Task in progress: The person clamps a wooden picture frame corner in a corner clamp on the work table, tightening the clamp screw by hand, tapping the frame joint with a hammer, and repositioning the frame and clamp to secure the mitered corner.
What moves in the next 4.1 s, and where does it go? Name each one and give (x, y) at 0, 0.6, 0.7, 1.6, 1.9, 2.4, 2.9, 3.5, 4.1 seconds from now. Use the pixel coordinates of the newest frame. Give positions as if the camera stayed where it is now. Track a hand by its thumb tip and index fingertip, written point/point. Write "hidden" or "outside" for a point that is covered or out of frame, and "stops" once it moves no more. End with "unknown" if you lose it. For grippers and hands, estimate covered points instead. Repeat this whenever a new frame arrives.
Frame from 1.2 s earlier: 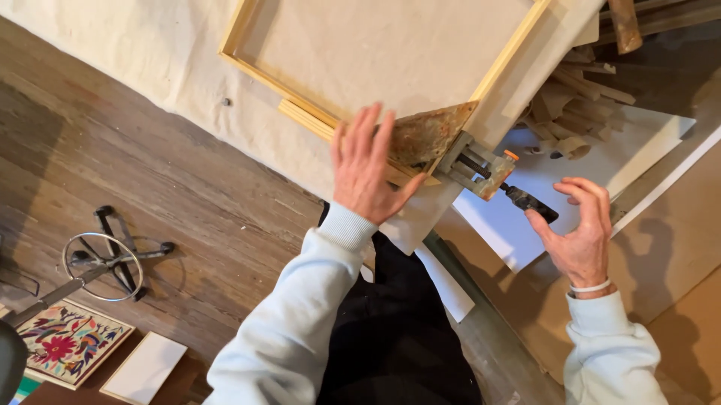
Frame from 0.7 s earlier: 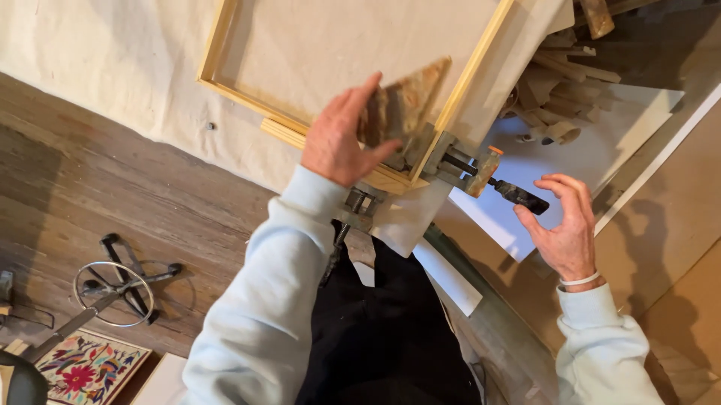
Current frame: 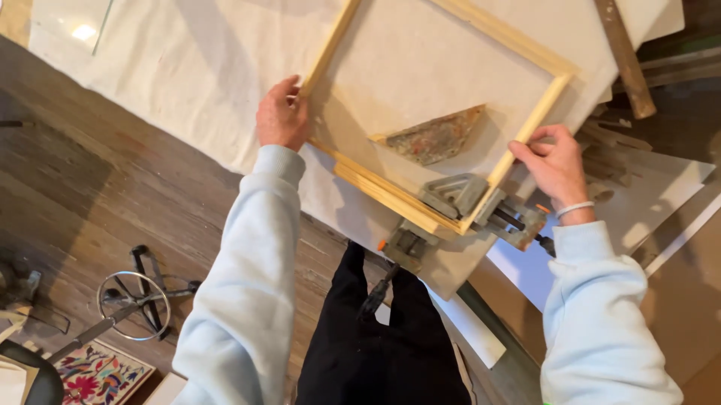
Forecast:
rectangular wooden picture frame: (434, 99) (285, 103) (247, 104) (200, 64) (209, 84) stops
paint-stained trapezoid block: (434, 136) (434, 136) (434, 136) (434, 136) (434, 136) (398, 140) (414, 192) (438, 192) (438, 192)
black clamp screw handle: (376, 297) (376, 297) (376, 297) (376, 297) (376, 297) (376, 297) (376, 297) (376, 297) (349, 297)
left hand: (302, 96)/(293, 77) (188, 177)/(179, 164) (182, 201)/(172, 190) (197, 174)/(169, 163) (319, 196)/(308, 148) (333, 191)/(334, 159) (334, 191)/(336, 160) (329, 218)/(315, 193) (339, 283)/(368, 307)
right hand: (513, 146)/(530, 138) (395, 87)/(408, 55) (335, 58)/(342, 30) (311, 34)/(328, 22) (447, 140)/(451, 108) (428, 149)/(401, 119) (446, 211)/(413, 173) (544, 228)/(557, 202) (447, 263)/(452, 242)

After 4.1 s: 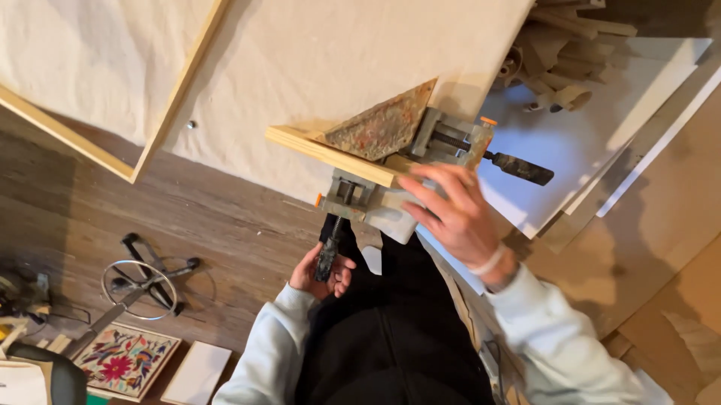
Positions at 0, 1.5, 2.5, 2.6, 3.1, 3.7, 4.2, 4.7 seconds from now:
black clamp screw handle: (326, 260) (324, 254) (328, 249) (329, 248) (323, 250) (315, 252) (314, 252) (307, 250)
left hand: (316, 247)/(351, 266) (338, 258)/(317, 251) (319, 254)/(330, 255) (330, 262)/(322, 259) (310, 250)/(333, 252) (311, 259)/(323, 255) (300, 250)/(324, 251) (314, 249)/(303, 236)
right hand: (407, 208)/(404, 183) (389, 181)/(385, 166) stops

